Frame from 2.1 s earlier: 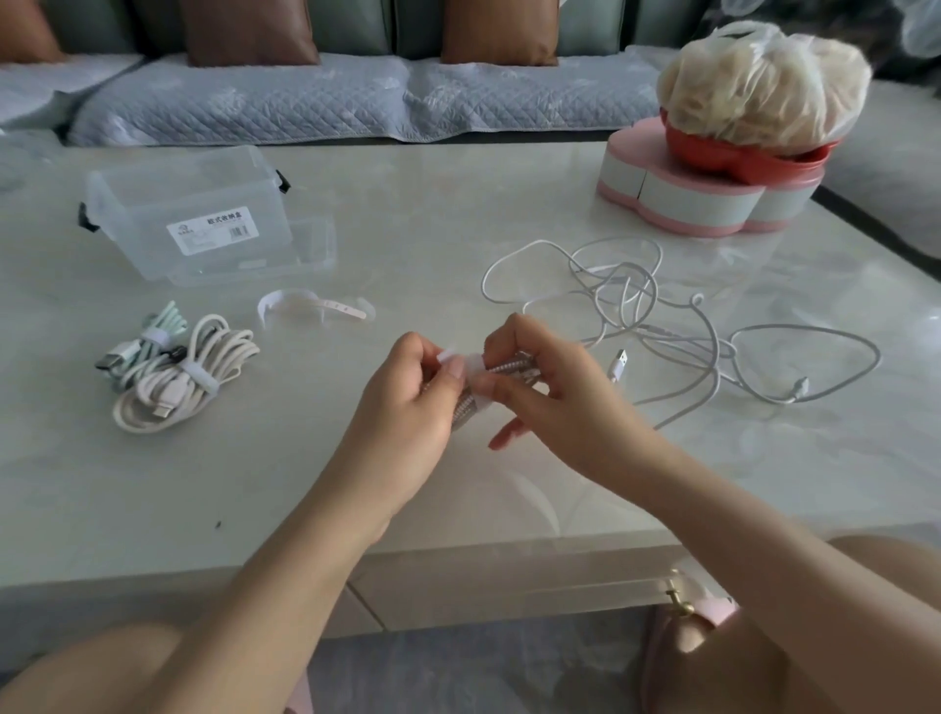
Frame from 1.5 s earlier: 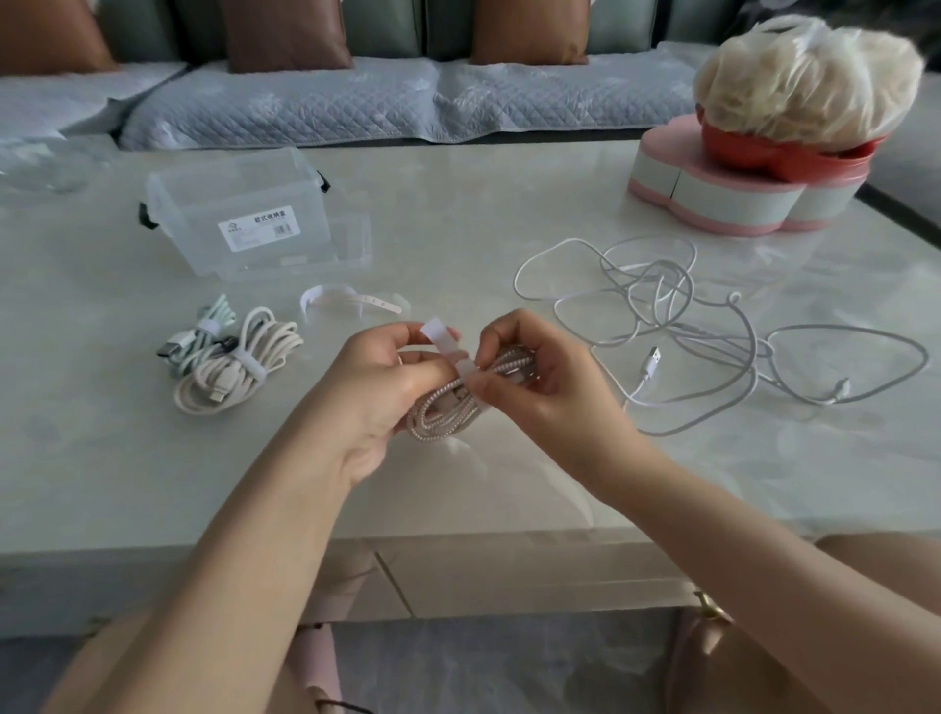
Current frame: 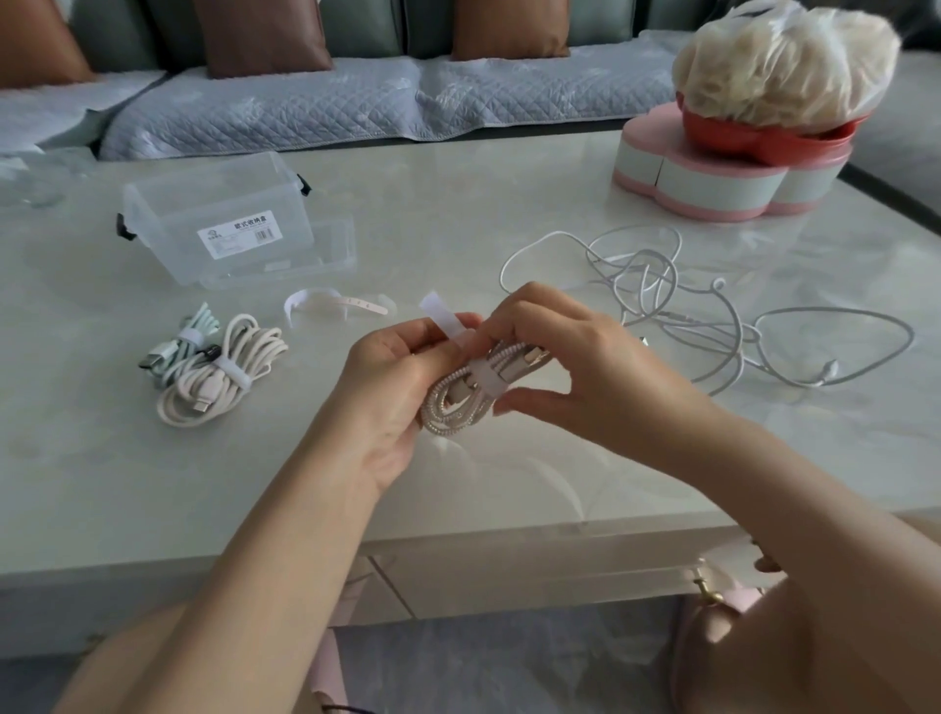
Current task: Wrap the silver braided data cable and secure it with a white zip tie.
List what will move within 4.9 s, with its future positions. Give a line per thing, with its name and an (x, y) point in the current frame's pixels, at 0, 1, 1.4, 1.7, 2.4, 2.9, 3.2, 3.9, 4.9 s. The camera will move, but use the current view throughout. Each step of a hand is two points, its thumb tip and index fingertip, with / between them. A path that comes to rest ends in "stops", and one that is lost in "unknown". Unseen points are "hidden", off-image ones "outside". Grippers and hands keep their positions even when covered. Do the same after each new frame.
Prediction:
silver braided cable bundle with white tie: (478, 383) (497, 373) (501, 366) (521, 365) (505, 362) (512, 341) (516, 359) (526, 347) (293, 355)
left hand: (485, 340)/(490, 329) (489, 326)/(500, 326) (488, 312)/(508, 329) (512, 333)/(528, 341) (503, 324)/(497, 335) (498, 305)/(493, 335) (562, 376)/(497, 376) (559, 360)/(523, 359) (259, 384)/(253, 362)
right hand: (489, 398)/(473, 339) (490, 393)/(493, 354) (481, 387)/(511, 365) (491, 387)/(517, 382) (506, 356)/(495, 313) (505, 291)/(525, 312) (520, 320)/(525, 340) (550, 285)/(570, 336) (482, 459)/(470, 438)

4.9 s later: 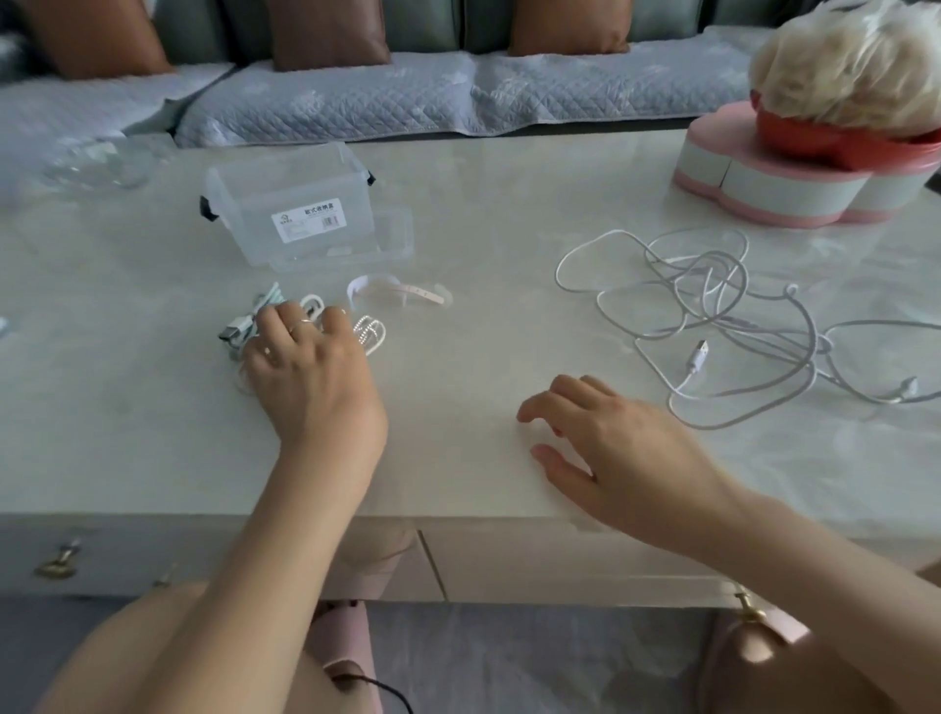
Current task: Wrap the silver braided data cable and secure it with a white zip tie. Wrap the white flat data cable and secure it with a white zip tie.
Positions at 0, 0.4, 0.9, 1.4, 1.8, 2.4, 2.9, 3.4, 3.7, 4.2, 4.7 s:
silver braided cable bundle with white tie: (362, 336) (353, 369) stops
white USB data cable: (691, 302) (691, 302) (715, 300) (678, 296) (606, 233) (706, 263) (734, 341) (765, 344) (736, 298) (680, 263) (760, 299)
thin white data cable: (826, 350) (826, 350) (826, 350) (826, 350) (879, 364) outside stops
left hand: (326, 361)/(321, 340) (506, 350)/(488, 319) (621, 413)/(683, 355) (568, 247)/(569, 301) (420, 240)/(461, 223) (642, 244)/(626, 164) (706, 336)/(663, 274) (794, 396)/(802, 308) (760, 327)/(730, 369) (552, 174)/(589, 203) (753, 182)/(818, 218)
right hand: (538, 448)/(524, 428) (618, 374)/(623, 339) (632, 433)/(613, 418) (750, 386)/(744, 312) (881, 315)/(842, 316) (893, 221)/(845, 155) (801, 291)/(779, 147) (777, 209)/(773, 141) (816, 173)/(846, 105) (722, 310)/(697, 244) (717, 257)/(814, 104)

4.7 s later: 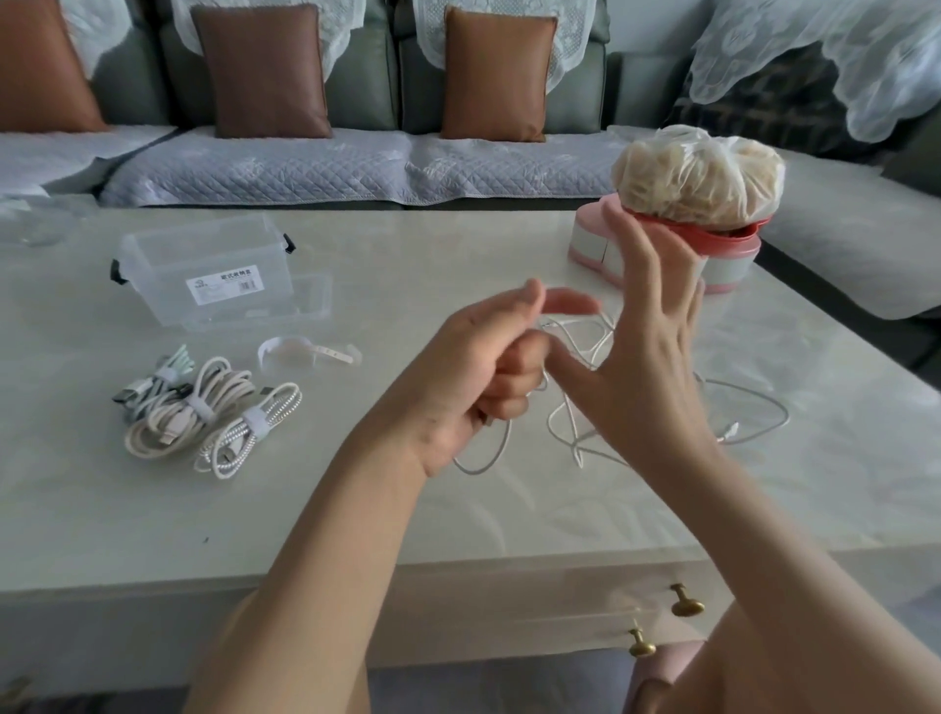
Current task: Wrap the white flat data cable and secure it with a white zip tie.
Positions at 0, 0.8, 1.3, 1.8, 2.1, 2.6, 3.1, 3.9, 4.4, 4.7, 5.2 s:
white USB data cable: (551, 368) (470, 385) (459, 382) (490, 373) (502, 385) (515, 373) (516, 396) (514, 382) (488, 397) (493, 406) (498, 399)
left hand: (541, 282)/(594, 307) (461, 276)/(500, 269) (402, 276)/(423, 253) (456, 308)/(461, 264) (465, 332)/(486, 264) (517, 307)/(549, 388) (527, 318)/(600, 424) (534, 329)/(544, 404) (486, 307)/(518, 322) (481, 302)/(547, 301) (467, 309)/(523, 287)
right hand: (547, 330)/(599, 222) (477, 388)/(484, 383) (480, 373)/(467, 351) (533, 330)/(518, 320) (556, 346)/(538, 344) (545, 330)/(539, 329) (549, 353)/(523, 356) (543, 345)/(542, 362) (499, 374)/(461, 359) (517, 396)/(514, 440) (519, 417)/(529, 462)

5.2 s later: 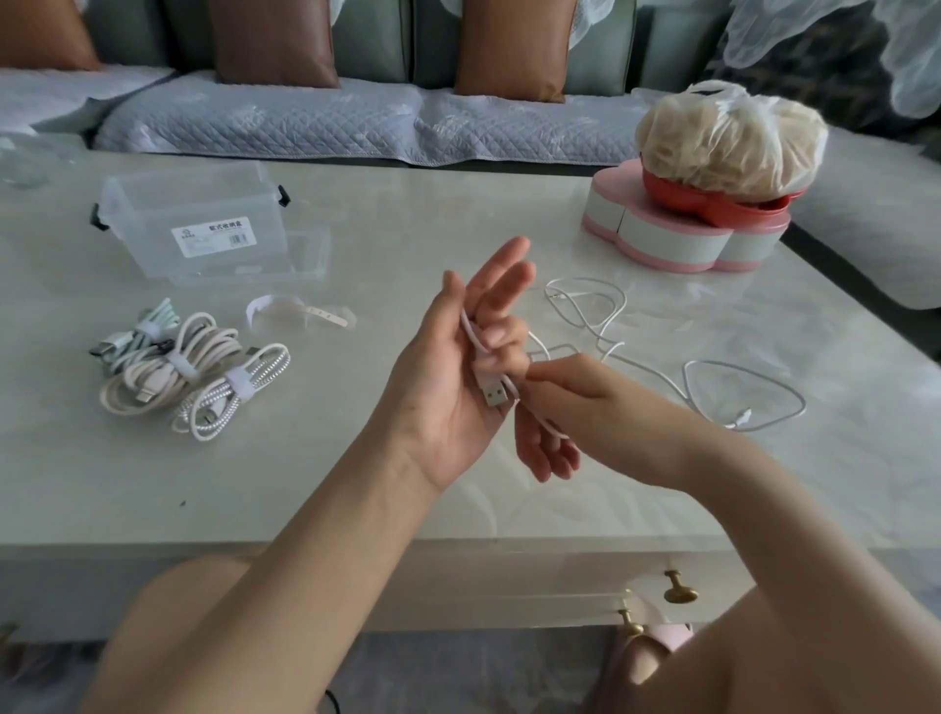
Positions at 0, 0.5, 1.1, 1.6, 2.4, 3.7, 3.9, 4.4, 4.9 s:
white USB data cable: (497, 371) (468, 343) (456, 339) (487, 341) (505, 347) (457, 287) (481, 285) (497, 259) (481, 339)
thin white data cable: (691, 386) (691, 386) (691, 386) (691, 386) (691, 386) (693, 364) (692, 326) (659, 350) (744, 379)
left hand: (468, 269)/(533, 247) (401, 233)/(478, 205) (467, 305)/(481, 203) (493, 303)/(520, 213) (535, 329)/(587, 380) (320, 259)/(361, 236) (311, 280)/(339, 255) (365, 254)/(414, 237) (505, 287)/(567, 346)
right hand: (519, 391)/(527, 440) (523, 387)/(500, 397) (541, 368)/(514, 350) (534, 339)/(507, 323) (543, 309)/(541, 301) (786, 295)/(766, 264) (822, 326)/(825, 249) (690, 338)/(692, 288) (545, 285)/(493, 280)

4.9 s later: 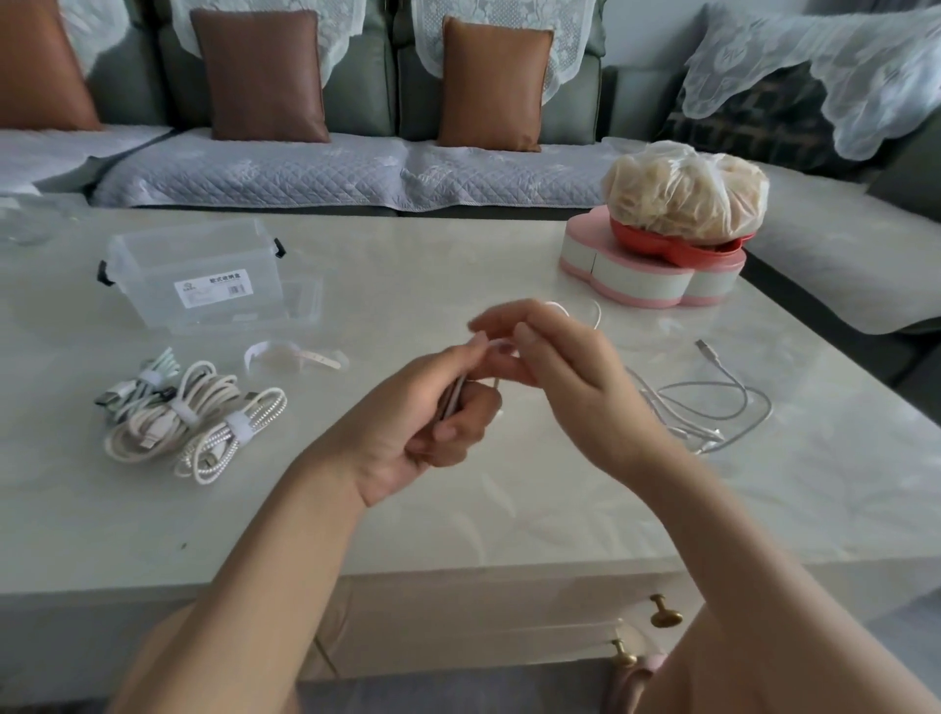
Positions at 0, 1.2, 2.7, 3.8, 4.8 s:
white USB data cable: (463, 380) (452, 376) (467, 393) (456, 413) (446, 366)
left hand: (483, 334)/(538, 384) (466, 303)/(515, 288) (493, 341)/(511, 283) (508, 362)/(555, 419) (450, 293)/(491, 229)
right hand: (518, 331)/(473, 327) (473, 360)/(439, 349) (520, 369)/(539, 362) (535, 358)/(506, 370) (485, 429)/(503, 445)

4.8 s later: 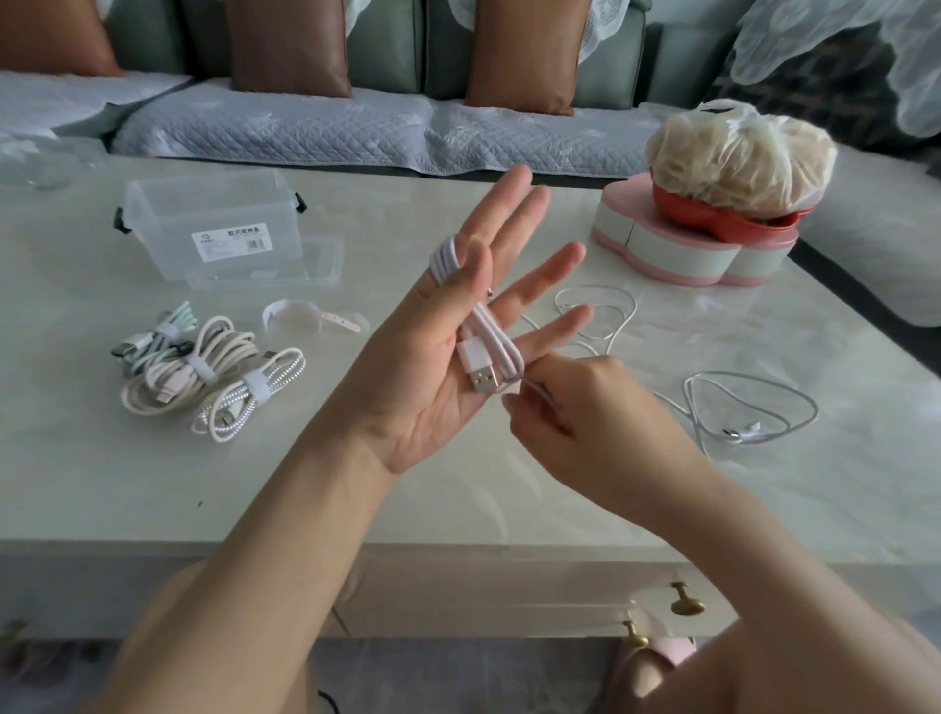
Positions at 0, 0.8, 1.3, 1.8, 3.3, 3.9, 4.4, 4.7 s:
white USB data cable: (482, 331) (461, 304) (504, 335) (509, 333) (483, 362) (420, 310) (337, 254) (450, 308)
left hand: (495, 248)/(542, 178) (497, 267)/(535, 276) (517, 268)/(529, 365) (575, 357)/(492, 373) (497, 246)/(597, 287) (378, 199)/(451, 182) (364, 214)/(420, 209) (456, 229)/(534, 245)
right hand: (518, 403)/(541, 421) (521, 382)/(506, 384) (543, 321)/(533, 320) (551, 319)/(564, 317) (515, 388)/(529, 397) (509, 361)/(506, 372) (758, 322)/(785, 295) (602, 322)/(606, 255)

